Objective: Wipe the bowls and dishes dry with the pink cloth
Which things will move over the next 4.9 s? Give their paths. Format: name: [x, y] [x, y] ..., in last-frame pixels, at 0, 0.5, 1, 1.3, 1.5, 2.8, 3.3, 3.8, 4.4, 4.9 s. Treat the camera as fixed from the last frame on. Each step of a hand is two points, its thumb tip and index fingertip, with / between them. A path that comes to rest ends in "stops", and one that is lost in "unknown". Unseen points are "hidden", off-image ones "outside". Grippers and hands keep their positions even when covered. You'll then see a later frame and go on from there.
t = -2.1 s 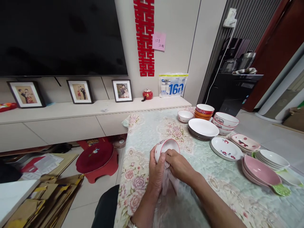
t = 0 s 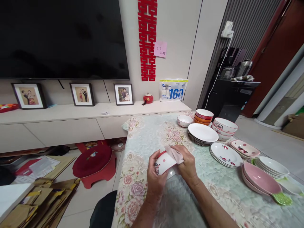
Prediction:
white bowl with pink rim: [166, 163] [169, 160] [167, 161] [168, 160] [172, 162] [167, 153] [166, 154] [165, 153] stops
pink cloth: [175, 156] [178, 161] [174, 169] [175, 173] [180, 168] [165, 164] [166, 168] [164, 168] [165, 165] [164, 164]
left hand: [169, 166]/[160, 151] [168, 162]/[161, 149] [161, 159]/[156, 150] [165, 158]/[160, 151] [168, 159]/[164, 152] [158, 156]/[154, 148] [161, 156]/[155, 148] unknown
right hand: [175, 155]/[170, 148] [175, 154]/[172, 149] [171, 155]/[169, 152] [172, 157]/[170, 155] [176, 153]/[175, 152] [164, 167]/[161, 171] [166, 169]/[159, 170] [168, 171]/[160, 169] [169, 169]/[163, 170] [171, 168]/[163, 168]

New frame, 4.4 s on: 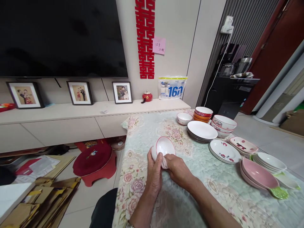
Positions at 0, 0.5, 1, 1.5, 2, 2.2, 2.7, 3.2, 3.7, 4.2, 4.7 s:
white bowl with pink rim: [164, 150] [164, 150] [163, 149] [163, 150] [161, 151] [157, 151] [158, 149] [165, 134] [183, 109] [182, 113] [181, 114]
pink cloth: [165, 163] [164, 161] [163, 162] [163, 162] [170, 157] [183, 151] [181, 149] stops
left hand: [160, 152]/[154, 146] [159, 151]/[154, 146] [159, 152]/[154, 146] [157, 152]/[154, 146] [156, 152]/[152, 145] [149, 150]/[149, 146] [150, 149]/[154, 145] [155, 149]/[157, 146] [166, 153]/[164, 152] stops
right hand: [169, 166]/[163, 167] [171, 165]/[163, 165] [170, 165]/[162, 164] [169, 167]/[161, 166] [168, 158]/[171, 164] [179, 149]/[181, 155] [166, 161]/[163, 157] [173, 143]/[170, 144] [186, 113]/[186, 114] [185, 116]/[185, 117] [184, 117]/[182, 118]

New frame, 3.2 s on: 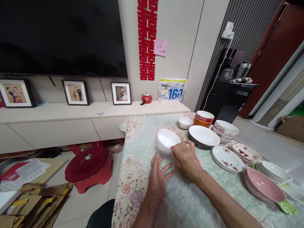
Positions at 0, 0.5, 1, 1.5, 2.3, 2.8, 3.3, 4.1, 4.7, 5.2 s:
white bowl with pink rim: [168, 142] [185, 113] [184, 117] [182, 119] [188, 121] stops
pink cloth: [185, 158] [185, 158] [185, 158] [185, 158] [191, 222] outside outside outside stops
left hand: [157, 157]/[157, 152] [167, 161]/[165, 159] [169, 161]/[166, 160] [169, 161]/[167, 160] [171, 172]/[166, 163] [175, 198]/[172, 181] [172, 209]/[173, 193] [151, 192]/[151, 167] [153, 192]/[151, 166] unknown
right hand: [176, 151]/[172, 152] [188, 118]/[187, 119] [186, 121]/[186, 121] [185, 122]/[183, 122] [175, 204]/[167, 196] [177, 184]/[171, 182] [178, 189]/[173, 176] [196, 185]/[198, 167] stops

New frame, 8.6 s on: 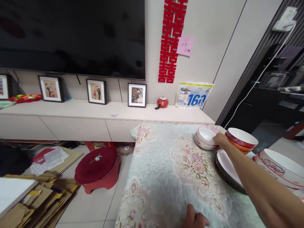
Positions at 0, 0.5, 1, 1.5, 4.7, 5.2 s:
white bowl with pink rim: hidden [167, 137] [158, 139] stops
white bowl with pink rim: hidden [166, 146] [158, 149] stops
red bowl with white interior: [242, 137] [242, 137] [242, 137] [244, 137] [184, 143] [184, 143]
stack of orange bowls: [239, 146] [239, 146] [239, 146] [239, 146] [229, 139] [212, 137]

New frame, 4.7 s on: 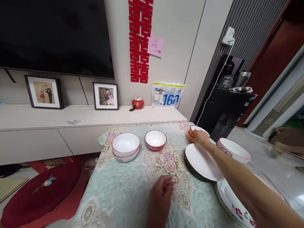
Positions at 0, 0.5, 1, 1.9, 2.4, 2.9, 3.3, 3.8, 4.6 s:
stack of orange bowls: [196, 134] [182, 134] [182, 136] [157, 135] stops
stack of white plates with dark undersides: [204, 163] [204, 163] [204, 163] [204, 163] [204, 163] [204, 163] [204, 163] [213, 164] [202, 161]
left hand: [171, 187]/[173, 181] [171, 189]/[176, 183] [169, 189]/[174, 182] [169, 193]/[176, 184] [169, 192]/[176, 184] [170, 189]/[176, 182] [174, 185]/[172, 177] [193, 157]/[192, 160] unknown
right hand: [191, 138]/[193, 135] [176, 138]/[179, 137] [183, 131]/[185, 130] [160, 129]/[162, 127] [158, 130]/[160, 128] unknown

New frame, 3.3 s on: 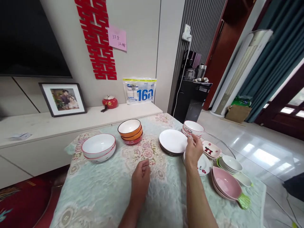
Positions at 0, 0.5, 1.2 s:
left hand: [149, 167]/[149, 161] [164, 141]/[164, 144] unknown
right hand: [191, 138]/[192, 135] [186, 141]/[185, 139] [180, 141]/[182, 142]

